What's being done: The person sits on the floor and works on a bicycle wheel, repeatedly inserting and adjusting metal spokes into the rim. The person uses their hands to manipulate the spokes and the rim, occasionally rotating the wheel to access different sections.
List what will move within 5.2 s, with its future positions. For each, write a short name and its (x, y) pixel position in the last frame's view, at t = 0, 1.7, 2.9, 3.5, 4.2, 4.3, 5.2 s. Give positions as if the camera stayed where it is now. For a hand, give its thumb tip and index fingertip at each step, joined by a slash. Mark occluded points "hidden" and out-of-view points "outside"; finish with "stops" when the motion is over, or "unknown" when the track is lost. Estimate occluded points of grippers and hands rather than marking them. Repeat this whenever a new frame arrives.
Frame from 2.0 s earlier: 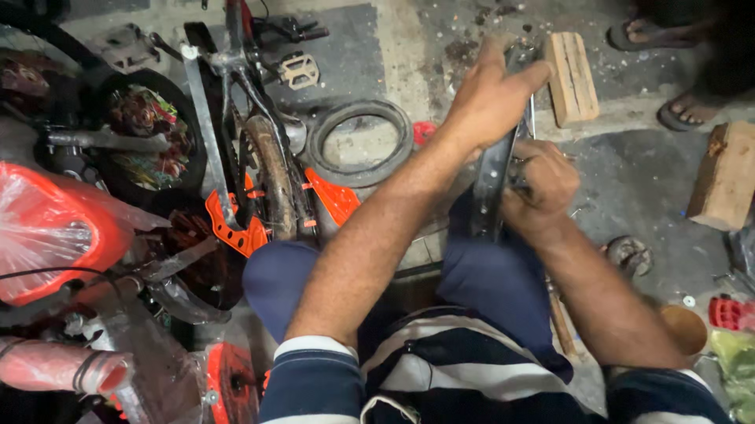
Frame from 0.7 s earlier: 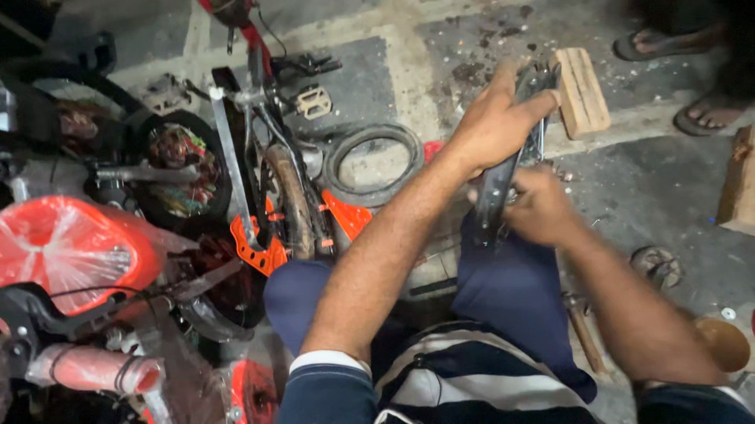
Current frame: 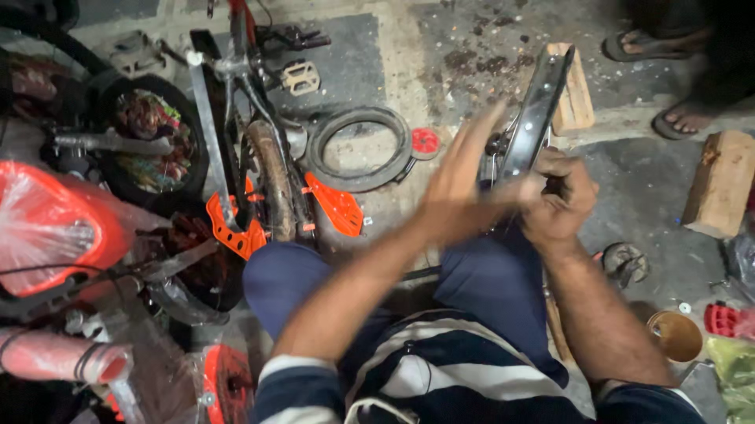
black spoked bicycle wheel rim: (528, 130) (531, 168) (529, 167) (535, 126) (532, 134) (530, 133) (523, 124)
small silver spoke wrench: hidden hidden (518, 60) (552, 132) (502, 159) (501, 162) hidden
left hand: (530, 196)/(493, 108) (511, 167)/(527, 152) (501, 177)/(522, 166) (504, 185)/(482, 154) (503, 189)/(479, 157) (503, 192)/(480, 159) (515, 185)/(484, 154)

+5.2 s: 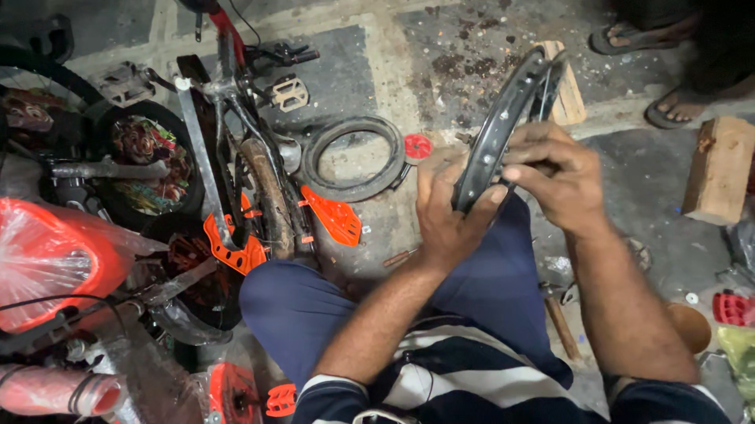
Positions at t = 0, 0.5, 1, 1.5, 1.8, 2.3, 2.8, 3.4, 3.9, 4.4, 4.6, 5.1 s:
left hand: (503, 192)/(471, 163) (502, 192)/(470, 158) (513, 194)/(484, 168) (514, 194)/(481, 165) (519, 196)/(485, 164) (518, 194)/(482, 158) (511, 197)/(479, 163) (509, 198)/(478, 163) (513, 196)/(480, 161) stops
right hand: (507, 173)/(516, 160) (489, 173)/(493, 145) (489, 162)/(501, 140) (506, 167)/(525, 158) (496, 166)/(511, 139) (512, 161)/(528, 157) (494, 171)/(494, 147) (512, 187)/(520, 169) (511, 193)/(497, 163) (519, 185)/(528, 170) (502, 163)/(522, 142) (510, 165)/(521, 146)

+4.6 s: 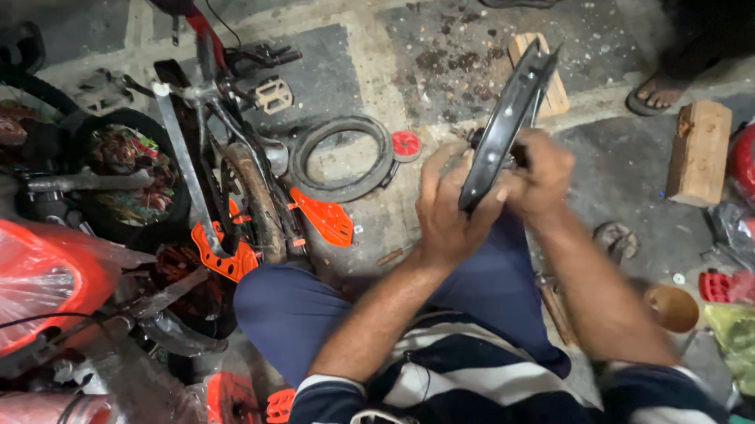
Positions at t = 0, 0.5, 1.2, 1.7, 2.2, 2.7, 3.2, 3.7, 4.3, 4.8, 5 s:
black spoked bicycle wheel rim: (508, 126) (511, 130) (520, 133) (510, 130) (511, 127) (515, 155) (502, 157) (481, 134) (486, 148) (480, 142) (476, 142)
small silver spoke wrench: hidden hidden hidden hidden hidden (496, 60) (479, 75) (511, 159) (479, 187) (472, 180) (474, 181)
left hand: (508, 191)/(473, 160) (508, 189)/(476, 157) (511, 194)/(477, 164) (504, 187)/(473, 158) (485, 196)/(470, 149) (503, 192)/(492, 148) (485, 161)/(497, 149) (491, 209)/(454, 136) (495, 121)/(477, 51) (494, 91)/(476, 47) (494, 89)/(472, 47)
right hand: (494, 160)/(512, 138) (502, 162)/(512, 142) (490, 158)/(494, 139) (496, 155)/(515, 145) (533, 121)/(533, 118) (500, 79)/(522, 60) (476, 94)/(502, 79) (509, 173)/(521, 153) (483, 193)/(480, 179) (482, 180)/(474, 170) (484, 176)/(476, 171)

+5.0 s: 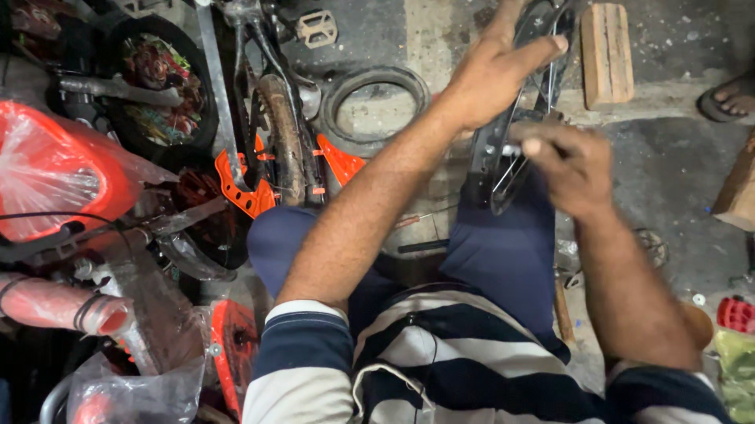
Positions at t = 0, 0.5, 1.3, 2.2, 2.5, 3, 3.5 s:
small silver spoke wrench: (510, 150) (514, 155) (526, 157) hidden hidden hidden hidden
left hand: (557, 49)/outside (565, 45)/outside (568, 51)/outside (574, 63)/(548, 2) (577, 57)/outside stops
right hand: (522, 146)/(514, 140) (495, 151)/(496, 127) (499, 163)/(500, 138) (515, 179)/(501, 151) (516, 166)/(531, 158) (506, 172)/(497, 145) (531, 172)/(544, 152)

